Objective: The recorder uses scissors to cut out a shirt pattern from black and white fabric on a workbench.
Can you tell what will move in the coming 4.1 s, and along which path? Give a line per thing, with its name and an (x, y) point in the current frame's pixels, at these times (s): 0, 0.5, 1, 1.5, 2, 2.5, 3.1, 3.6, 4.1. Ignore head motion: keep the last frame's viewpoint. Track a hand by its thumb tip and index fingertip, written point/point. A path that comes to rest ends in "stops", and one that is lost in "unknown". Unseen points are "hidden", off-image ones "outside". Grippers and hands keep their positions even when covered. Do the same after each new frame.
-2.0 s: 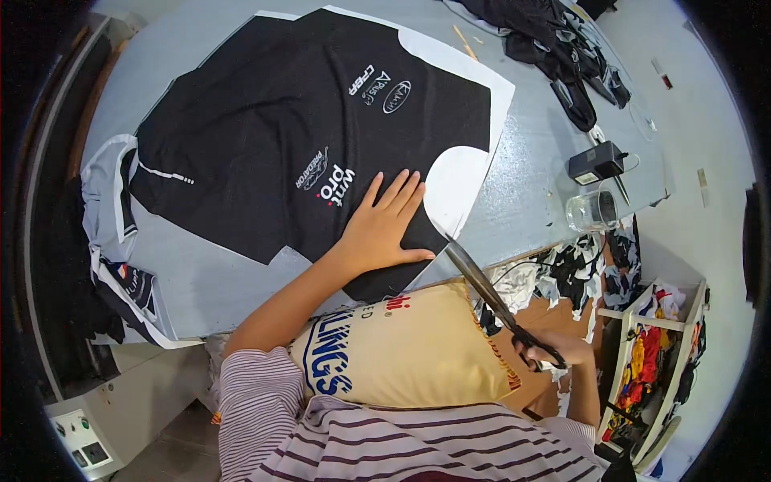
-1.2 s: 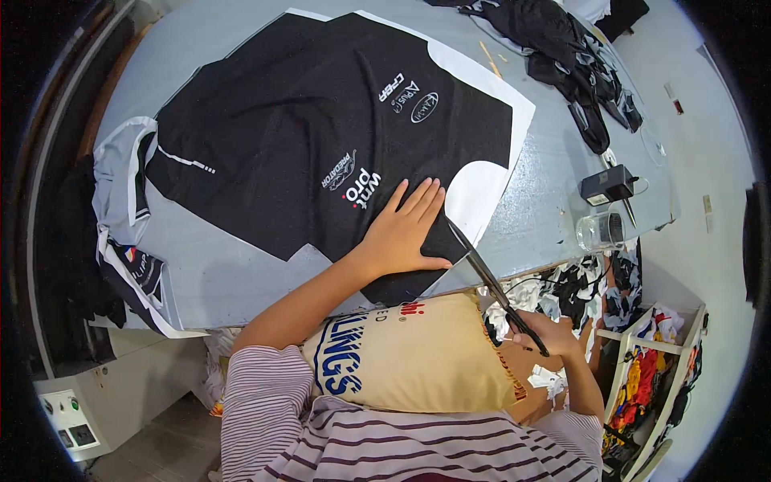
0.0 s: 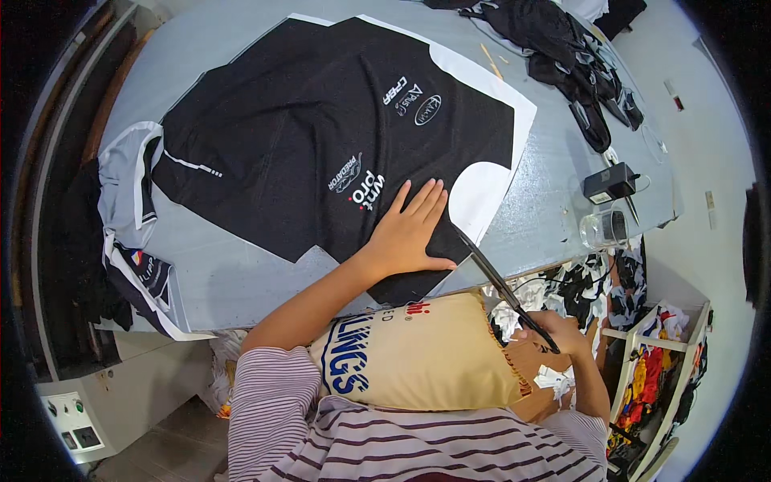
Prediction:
large black scissors: (511, 300) (506, 300) (496, 295) (495, 297) (494, 298) (496, 294) stops
right hand: (518, 335)/(529, 336) (516, 339)/(526, 342) (504, 336)/(519, 336) (503, 335)/(514, 344) (500, 337)/(514, 338) (503, 335)/(513, 339) (500, 335)/(513, 338) (500, 336)/(513, 341) (499, 336)/(510, 344)

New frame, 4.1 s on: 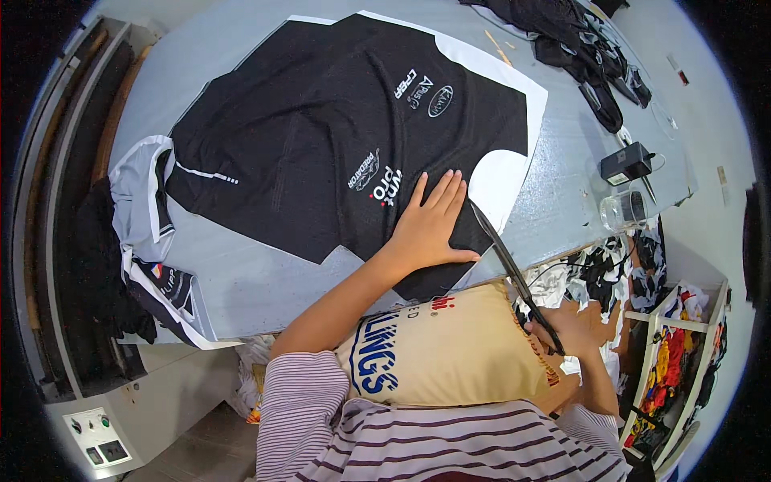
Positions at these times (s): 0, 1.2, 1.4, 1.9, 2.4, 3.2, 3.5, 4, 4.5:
large black scissors: (517, 280) (507, 266) (506, 266) (506, 262) (505, 262) (506, 261) (507, 259) (504, 257) (497, 254)
black printed shirt fabric with white edges: hidden hidden hidden (359, 140) (360, 141) (361, 141) (342, 163) (333, 169) hidden
right hand: (526, 325)/(538, 332) (509, 309)/(525, 315) (506, 308)/(524, 316) (507, 305)/(520, 316) (507, 304)/(521, 317) (512, 303)/(520, 320) (517, 304)/(528, 313) (514, 303)/(524, 308) (501, 296)/(512, 312)

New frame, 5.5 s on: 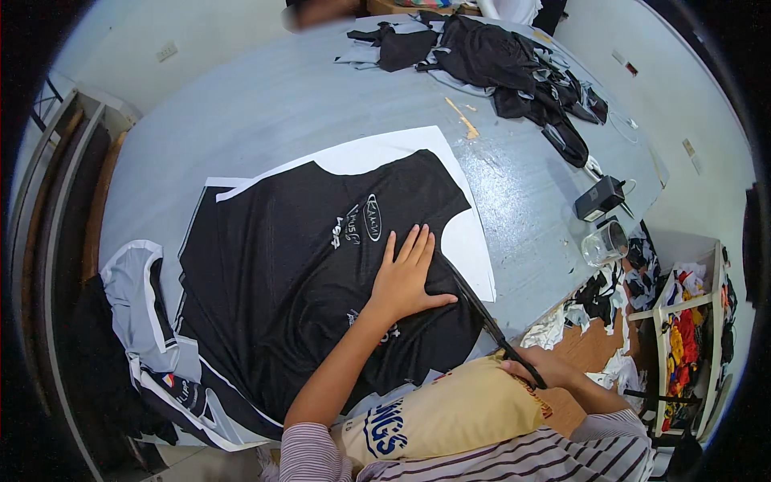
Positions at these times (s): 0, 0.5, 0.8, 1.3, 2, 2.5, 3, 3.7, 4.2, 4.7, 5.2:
large black scissors: (493, 327) (493, 327) (494, 324) (480, 307) (483, 299) (479, 296) (481, 297) (469, 287) (464, 281) (463, 277) (458, 271)
black printed shirt fabric with white edges: hidden (334, 271) (334, 274) (332, 272) (320, 287) stops
right hand: (502, 363)/(509, 370) (501, 364)/(511, 370) (504, 362)/(513, 371) (492, 349)/(510, 357) (500, 338)/(517, 343) (495, 335)/(516, 334) (497, 336)/(519, 338) (479, 324)/(505, 329) (474, 319)/(503, 327) (478, 316)/(502, 324) (468, 308)/(497, 316)

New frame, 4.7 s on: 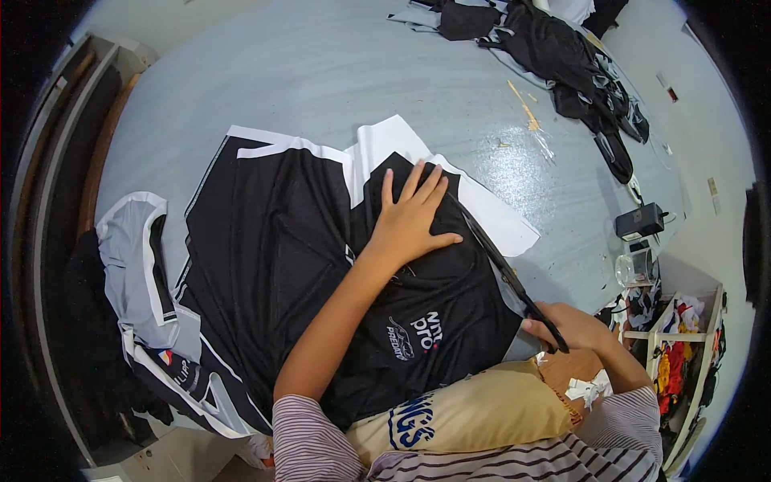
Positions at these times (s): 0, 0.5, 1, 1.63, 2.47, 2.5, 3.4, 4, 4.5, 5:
large black scissors: (511, 277) (507, 270) (507, 267) (499, 256) (495, 256) (495, 256) (497, 260) (498, 260) (551, 289) (556, 303)
black printed shirt fabric with white edges: (349, 268) (348, 266) (347, 266) (346, 265) (346, 273) (346, 273) (347, 276) (346, 280) (345, 283) (350, 289)
right hand: (523, 322)/(539, 331) (514, 312)/(536, 322) (518, 310)/(534, 323) (505, 298)/(529, 312) (505, 294)/(510, 315) (505, 294)/(510, 315) (503, 295)/(520, 316) (503, 300)/(521, 316) (548, 310)/(537, 330) (550, 341)/(542, 344)

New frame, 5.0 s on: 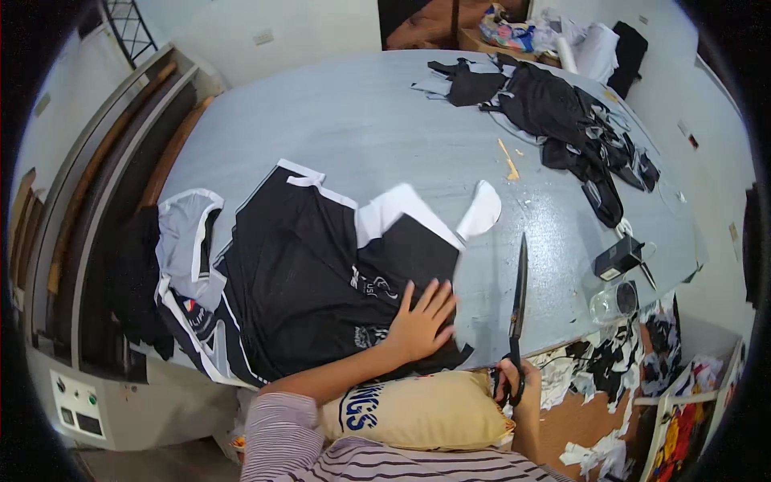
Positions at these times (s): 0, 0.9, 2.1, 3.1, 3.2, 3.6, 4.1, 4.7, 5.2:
large black scissors: (516, 328) (519, 388) (498, 388) (501, 369) (499, 370) (497, 368) (494, 365) (494, 365) (489, 353)
left hand: (449, 324)/(449, 292) (499, 285)/(517, 272) (464, 320)/(456, 277) (462, 316)/(450, 275) (462, 316)/(450, 275) (463, 317)/(449, 275) stops
right hand: (504, 362)/(501, 368) (505, 444)/(510, 431) (503, 437)/(501, 431) (505, 418)/(504, 413) (500, 419)/(502, 414) (495, 420)/(503, 414) (494, 411)/(502, 411) (490, 409)/(499, 410) (485, 393)/(493, 398)

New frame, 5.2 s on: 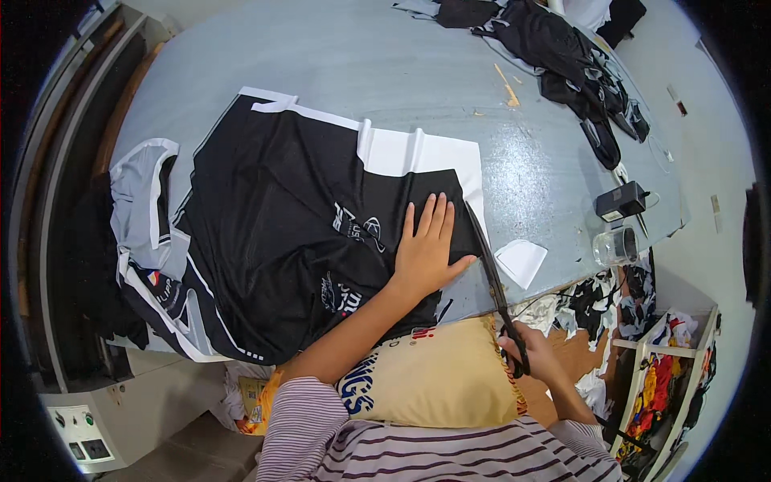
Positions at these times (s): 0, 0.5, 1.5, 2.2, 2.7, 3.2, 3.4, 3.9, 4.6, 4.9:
large black scissors: (498, 293) (495, 282) (491, 272) (490, 262) (490, 262) (508, 293) (503, 309) (492, 289) (478, 283) (484, 281)
black printed shirt fabric with white edges: (325, 224) (326, 225) hidden (325, 226) (325, 225) (323, 221) (315, 228) (311, 211) (343, 178) (345, 170)
right hand: (498, 338)/(503, 342) (493, 329)/(504, 334) (490, 312)/(499, 325) (489, 297)/(500, 315) (485, 293)/(494, 311) (509, 346)/(516, 349) (503, 365)/(508, 360) (491, 335)/(487, 325) (481, 339)/(485, 331) (478, 332)/(485, 328)

